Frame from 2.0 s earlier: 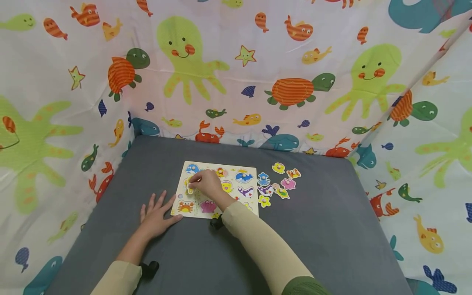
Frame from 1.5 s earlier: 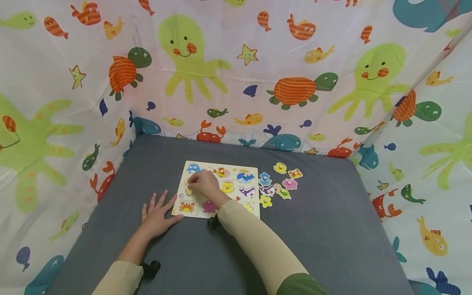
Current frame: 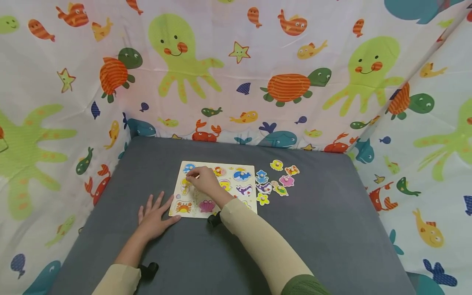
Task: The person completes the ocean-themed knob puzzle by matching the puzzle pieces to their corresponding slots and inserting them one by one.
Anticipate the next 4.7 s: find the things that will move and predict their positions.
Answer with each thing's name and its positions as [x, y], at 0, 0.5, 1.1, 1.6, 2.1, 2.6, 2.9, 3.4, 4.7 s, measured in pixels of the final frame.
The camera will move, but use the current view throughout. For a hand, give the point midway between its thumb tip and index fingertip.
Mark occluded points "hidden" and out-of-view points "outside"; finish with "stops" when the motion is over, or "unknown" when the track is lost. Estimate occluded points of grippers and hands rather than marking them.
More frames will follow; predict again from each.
green turtle puzzle piece: [280, 189] [280, 189] [280, 189] [280, 189] [280, 189] [280, 189] [277, 187] [276, 186] [242, 183]
right hand: [189, 177] [202, 171] [227, 172] [257, 173] [279, 177] [280, 185] [280, 186] [278, 185] [244, 182]

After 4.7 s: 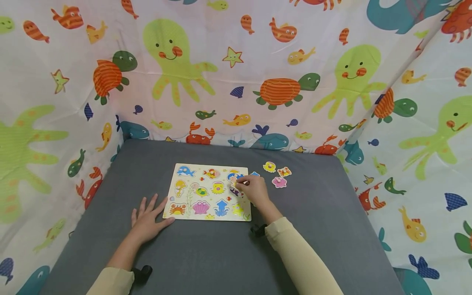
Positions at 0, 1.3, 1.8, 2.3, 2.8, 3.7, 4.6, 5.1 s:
green turtle puzzle piece: [235, 184] [200, 188] stops
right hand: [238, 183] [203, 186] [200, 188] [199, 189] [200, 190] [227, 177] [260, 165] [271, 163]

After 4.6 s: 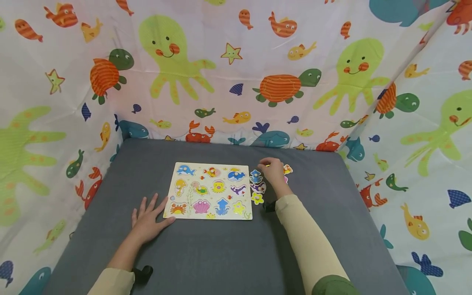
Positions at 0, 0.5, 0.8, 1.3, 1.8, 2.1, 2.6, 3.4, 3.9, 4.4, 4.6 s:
round yellow fish puzzle piece: [270, 164] [270, 164] [269, 164] [268, 165] [267, 168] [263, 170] [256, 175] [236, 181] [223, 182] [218, 185] [218, 186]
right hand: [261, 163] [271, 161] [272, 162] [271, 162] [269, 166] [264, 168] [257, 171] [238, 177] [224, 179] [219, 181] [219, 183]

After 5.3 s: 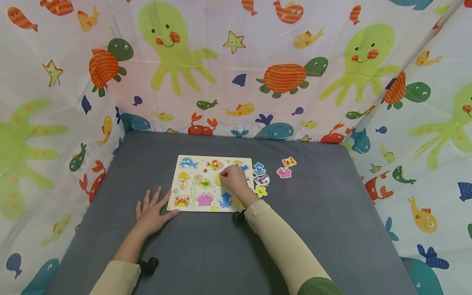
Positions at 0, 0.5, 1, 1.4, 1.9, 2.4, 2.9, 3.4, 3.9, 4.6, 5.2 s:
purple whale puzzle piece: [262, 180] [262, 180] [262, 180] [262, 180] [262, 180] [262, 180] [261, 180] [256, 179] [243, 182] stops
right hand: [222, 176] [222, 176] [223, 175] [236, 169] [254, 167] [263, 177] [263, 180] [258, 180] [246, 182] [243, 184] [243, 184]

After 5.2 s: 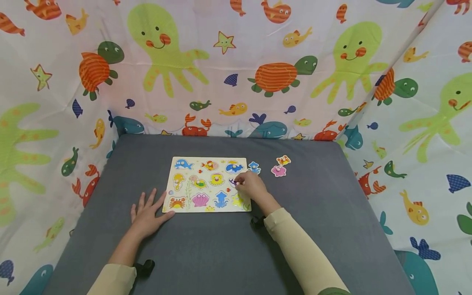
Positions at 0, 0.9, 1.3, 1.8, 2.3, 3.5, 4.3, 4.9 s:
orange crab puzzle piece: [284, 161] [284, 161] [284, 161] [282, 162] [282, 160] [268, 168] [248, 178] [230, 182]
right hand: [237, 184] [272, 160] [282, 157] [284, 159] [284, 158] [269, 166] [249, 178] [231, 182]

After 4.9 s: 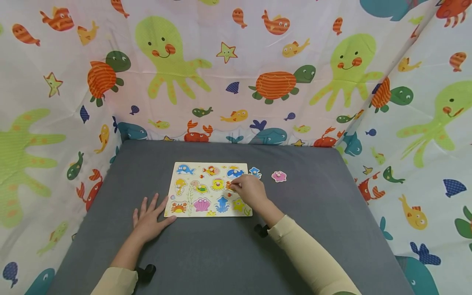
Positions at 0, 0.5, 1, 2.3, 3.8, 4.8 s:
orange crab puzzle piece: [231, 186] [214, 192] [194, 200] [177, 206] stops
right hand: [232, 186] [214, 192] [195, 200] [179, 205] [232, 181] [257, 170]

